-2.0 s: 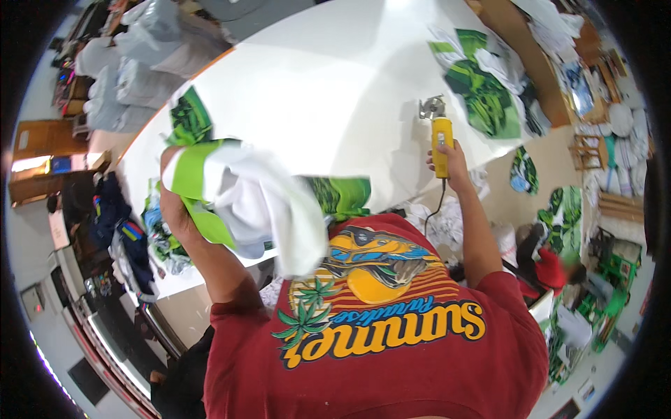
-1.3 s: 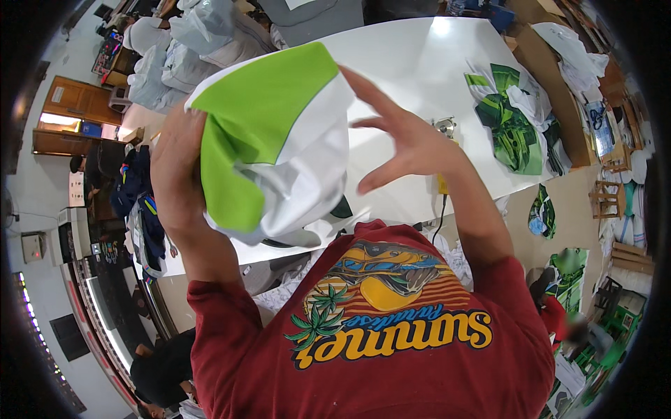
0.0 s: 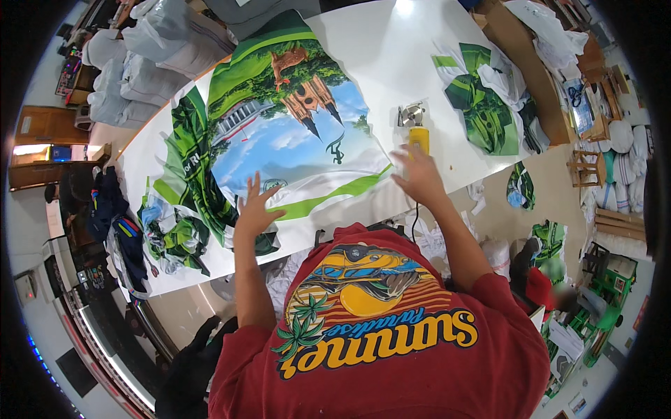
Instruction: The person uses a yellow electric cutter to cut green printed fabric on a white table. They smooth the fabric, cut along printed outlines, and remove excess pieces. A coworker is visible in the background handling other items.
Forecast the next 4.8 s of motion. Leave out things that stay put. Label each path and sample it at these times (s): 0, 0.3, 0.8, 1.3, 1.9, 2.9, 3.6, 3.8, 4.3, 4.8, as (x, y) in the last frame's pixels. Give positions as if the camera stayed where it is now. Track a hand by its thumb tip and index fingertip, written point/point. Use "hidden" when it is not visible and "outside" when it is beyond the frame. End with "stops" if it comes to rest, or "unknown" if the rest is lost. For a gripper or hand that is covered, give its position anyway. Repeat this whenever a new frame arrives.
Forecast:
yellow electric fabric cutter: (417, 134) (418, 143) (417, 143) (433, 138) (431, 132) (440, 161) (419, 170) (416, 168) (418, 173) (420, 177)
fabric panel with blue sky and cathedral print: (288, 120) (292, 134) (293, 136) (304, 140) (313, 138) (309, 144) (310, 153) (311, 156) (313, 161) hidden
left hand: (284, 216)/(278, 187) (338, 203)/(318, 160) (348, 219)/(342, 168) (328, 127)/(320, 111) (310, 63)/(292, 47) (386, 216)/(381, 190) unknown
right hand: (396, 176)/(396, 153) (410, 167)/(431, 160) (404, 164)/(426, 159) (429, 162)/(431, 157) (431, 164)/(432, 158) (437, 185)/(451, 174) (424, 193)/(434, 167) (421, 190)/(431, 164) (421, 194)/(433, 168) (423, 198)/(435, 173)

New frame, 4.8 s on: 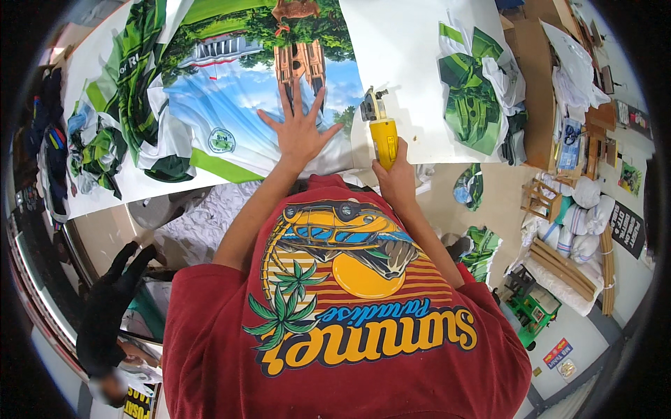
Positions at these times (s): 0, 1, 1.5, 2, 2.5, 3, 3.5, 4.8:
yellow electric fabric cutter: (383, 134) (381, 115) (379, 102) (378, 88) (375, 71) (371, 53) (368, 38) outside
right hand: (374, 160)/(397, 138) (374, 142)/(394, 120) (372, 129)/(391, 108) (372, 115)/(391, 94) (368, 98)/(388, 81) (364, 80)/(383, 64) (363, 61)/(380, 47) (350, 21)/(371, 9)

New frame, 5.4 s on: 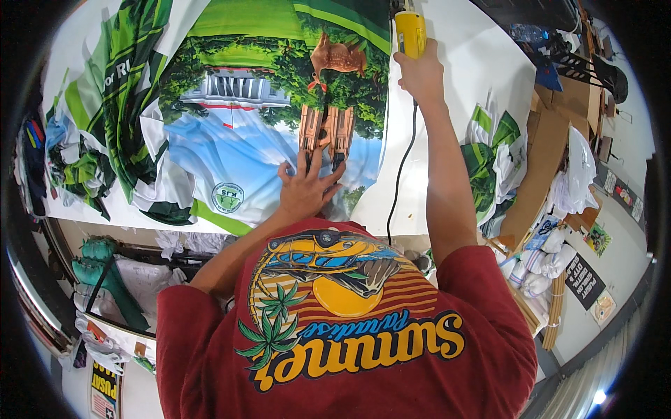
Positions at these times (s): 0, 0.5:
yellow electric fabric cutter: (410, 29) (409, 8)
left hand: (337, 185)/(342, 163) (342, 120)/(343, 88)
right hand: (395, 54)/(420, 48) (398, 31)/(418, 27)

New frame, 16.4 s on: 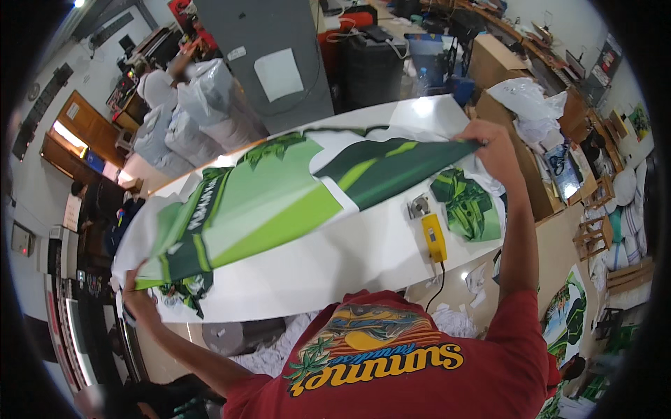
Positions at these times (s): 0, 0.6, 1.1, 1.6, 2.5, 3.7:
yellow electric fabric cutter: (432, 233) (432, 233) (428, 234) (440, 279) (395, 278) (368, 253)
green fabric sheet with RUN lettering: (294, 194) (317, 203) (321, 219) (321, 224) (315, 232) (311, 234)
left hand: (134, 276)/(134, 256) (273, 298)/(268, 274) (308, 295)/(272, 267) (308, 304)/(271, 273) (298, 315)/(269, 278) (301, 313)/(272, 278)
right hand: (477, 144)/(458, 128) (437, 203)/(423, 186) (423, 251)/(432, 242) (442, 305)/(447, 290) (406, 296)/(415, 274) (383, 270)/(393, 253)

